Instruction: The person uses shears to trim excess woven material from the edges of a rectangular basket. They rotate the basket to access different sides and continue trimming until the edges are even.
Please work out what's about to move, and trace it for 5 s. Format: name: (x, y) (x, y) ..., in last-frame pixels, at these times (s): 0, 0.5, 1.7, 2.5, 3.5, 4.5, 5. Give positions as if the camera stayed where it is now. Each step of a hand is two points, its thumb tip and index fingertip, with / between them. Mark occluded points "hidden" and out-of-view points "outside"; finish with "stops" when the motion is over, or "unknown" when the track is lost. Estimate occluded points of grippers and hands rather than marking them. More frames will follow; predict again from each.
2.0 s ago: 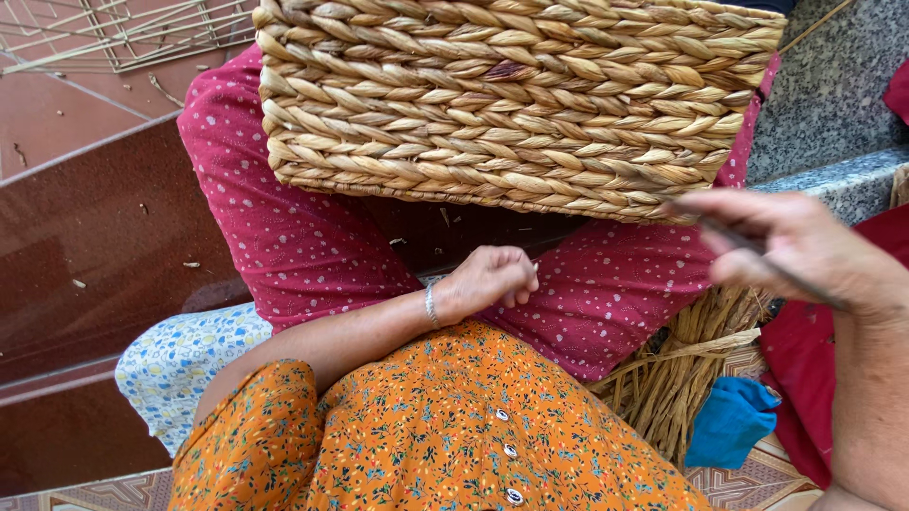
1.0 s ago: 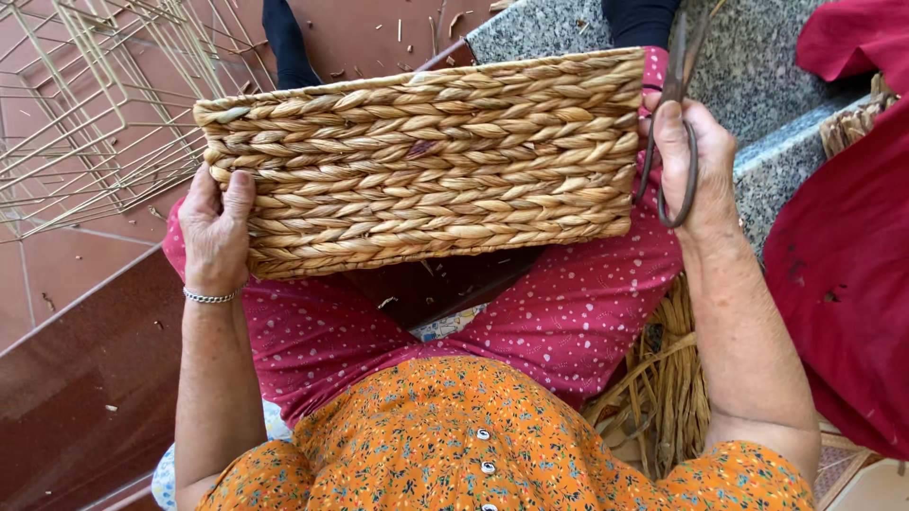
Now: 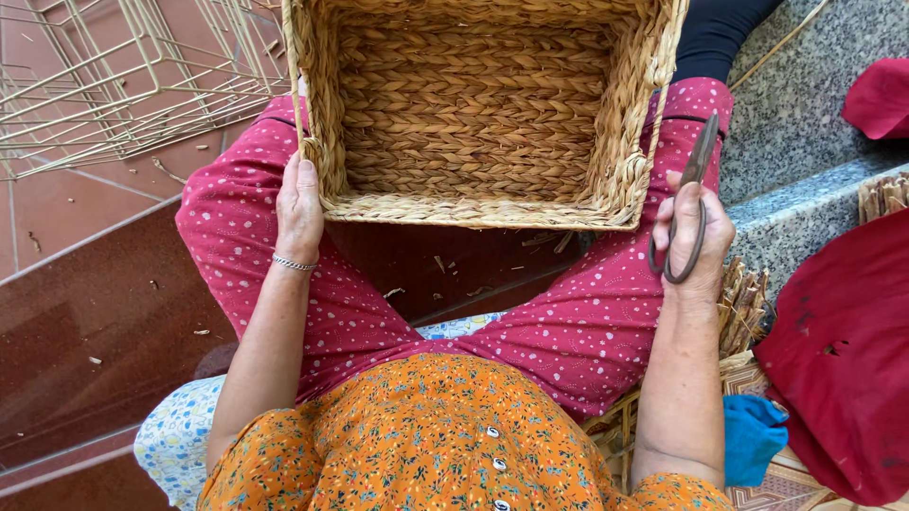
rectangular woven basket: (476, 106) (482, 108) (452, 116) (446, 118) (482, 137) (497, 153) (495, 157)
metal shears: (687, 199) (695, 168) (613, 77) (565, 21) (716, 188) (529, 238) (521, 236)
left hand: (306, 162)/(308, 147) (312, 158)/(307, 140) (506, 19)/(509, 17) (494, 20)/(507, 24) (429, 177)/(424, 176) (463, 231)/(463, 232) (460, 229)/(457, 230)
right hand: (690, 185)/(673, 181) (698, 161)/(682, 154) (595, 91)/(594, 74) (531, 45)/(544, 31) (701, 194)/(699, 178) (523, 269)/(527, 227) (510, 258)/(503, 232)

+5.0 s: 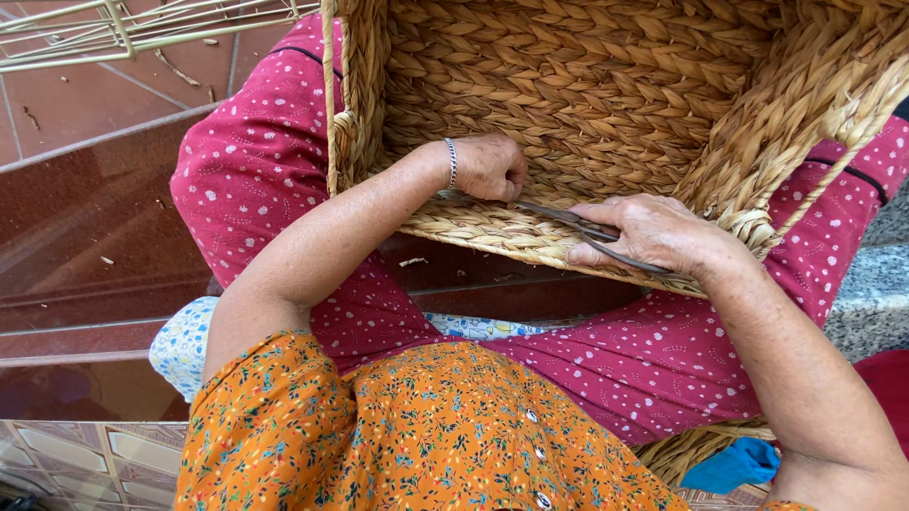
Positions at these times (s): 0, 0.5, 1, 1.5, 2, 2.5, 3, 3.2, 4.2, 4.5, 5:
metal shears: (589, 231) (596, 231) (581, 232) (573, 230) (638, 219) (729, 242) (701, 236) (646, 224) (555, 197) stops
left hand: (513, 195)/(508, 194) (512, 198)/(507, 195) (512, 197)/(509, 195) (515, 195)/(512, 194) (494, 104)/(510, 95) (490, 264)/(502, 219) (471, 169)/(502, 167) (477, 176)/(499, 173) (483, 175)/(491, 168) stops
right hand: (573, 260)/(566, 217) (578, 269)/(576, 215) (562, 265)/(560, 213) (552, 256)/(550, 222) (611, 252)/(620, 189) (694, 257)/(718, 207) (668, 252)/(691, 201) (618, 250)/(636, 203) (541, 214)/(549, 197) (542, 222)/(546, 181) (531, 217)/(553, 187)

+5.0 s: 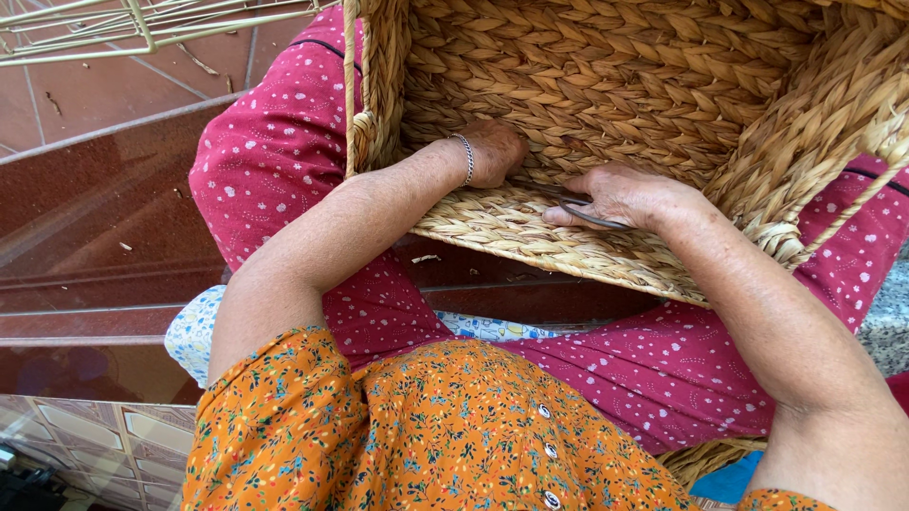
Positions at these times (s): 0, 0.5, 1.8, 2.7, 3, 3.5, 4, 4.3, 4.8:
rectangular woven basket: (594, 125) (606, 112) (625, 73) (622, 68) (599, 66) (601, 64) (593, 69) (614, 62) (640, 74)
metal shears: (565, 199) (558, 202) outside (762, 132) (619, 17) outside (554, 7) (721, 154) outside
left hand: (500, 174)/(507, 168) (510, 169)/(525, 157) outside outside outside outside outside (380, 28)/(377, 3) (379, 113)/(345, 41)
right hand: (544, 222)/(569, 190) (539, 217)/(574, 213) outside (750, 176)/(743, 65) (603, 37)/outside outside (518, 35)/(546, 10) (687, 180)/(703, 107) outside

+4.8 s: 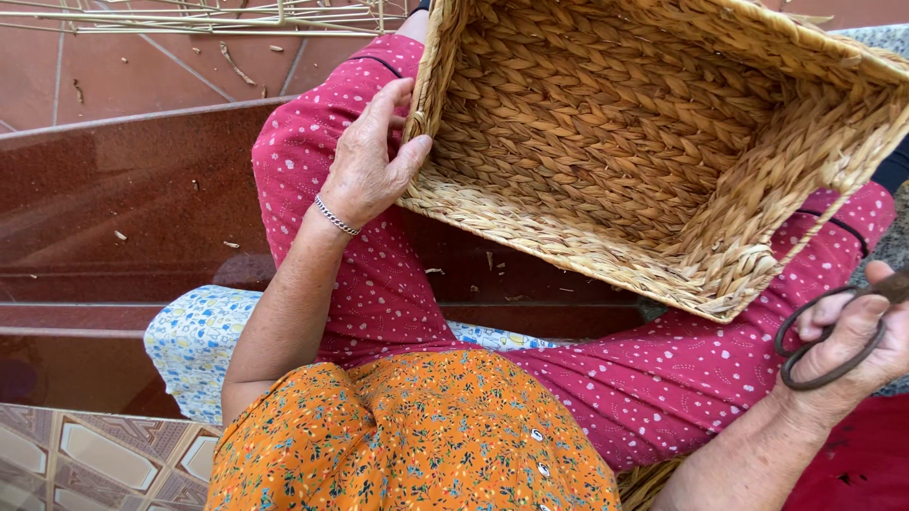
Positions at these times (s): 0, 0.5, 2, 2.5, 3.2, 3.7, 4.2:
metal shears: (856, 319) (562, 242) (463, 218) (457, 215) (458, 216) (653, 252) (823, 309)
left hand: (424, 139)/(409, 78) (441, 201)/(434, 192) (428, 181)/(442, 171) (429, 181)/(439, 173) (436, 180)/(444, 169) (445, 92)/(444, 96) (469, 156)/(478, 147)
right hand: (861, 288)/(860, 263) (547, 268)/(555, 210) (447, 234)/(476, 223) (439, 232)/(467, 220) (439, 241)/(467, 220) (625, 272)/(631, 216) (852, 330)/(805, 285)

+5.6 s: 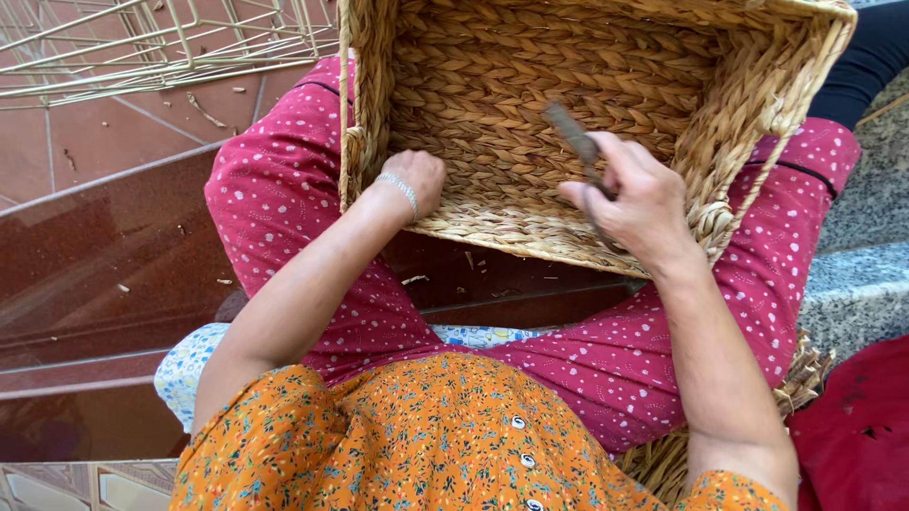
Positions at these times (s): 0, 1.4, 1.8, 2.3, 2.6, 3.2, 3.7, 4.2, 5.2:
metal shears: (589, 163) (479, 127) (491, 125) (479, 119) (477, 122) (504, 84) (504, 75) (509, 55) (782, 181)
left hand: (428, 185)/(425, 179) (444, 234)/(440, 216) stops
right hand: (571, 194)/(595, 144) (473, 158)/(468, 106) (487, 156)/(489, 99) (477, 150)/(467, 95) (471, 153)/(467, 100) (498, 116)/(506, 58) (494, 104)/(504, 46) (505, 89)/(510, 26) (754, 177)/(763, 159)

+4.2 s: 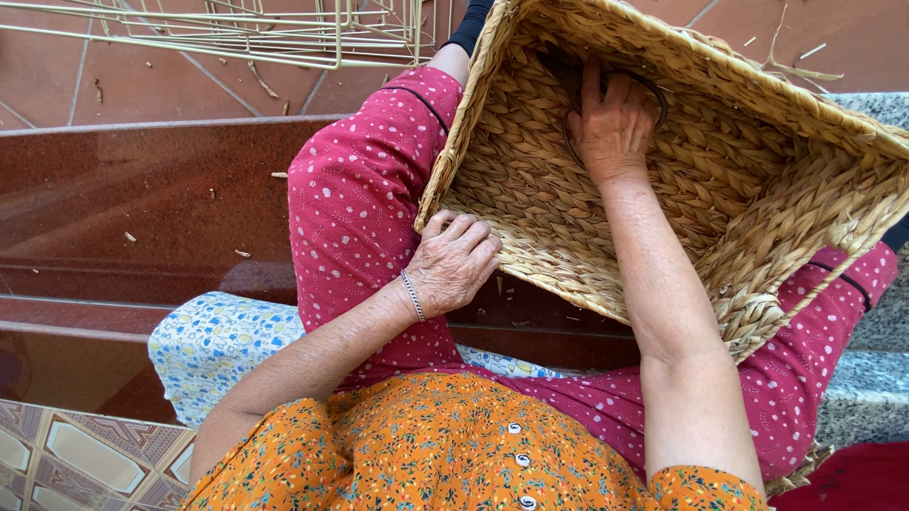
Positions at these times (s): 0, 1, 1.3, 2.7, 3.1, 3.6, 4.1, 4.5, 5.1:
rectangular woven basket: (650, 170) (644, 188) (642, 196) (640, 194) (637, 193) (635, 189) (647, 189) (632, 171) (715, 144)
metal shears: (585, 88) (855, 281) (902, 304) (620, 297) (607, 291) (639, 274) outside outside outside
left hand: (496, 262)/(496, 242) (502, 268)/(495, 246) (502, 272)/(496, 251) (555, 199)/(539, 199) (557, 192)/(547, 189) (556, 186)/(551, 184) (500, 63)/(495, 19) (495, 44)/outside (420, 137)/(431, 91)
right hand: (571, 119)/(594, 60) (828, 272)/(837, 254) (892, 283)/(899, 274) (602, 316)/(609, 282) (589, 309)/(595, 281) (620, 291)/(628, 268) outside outside outside

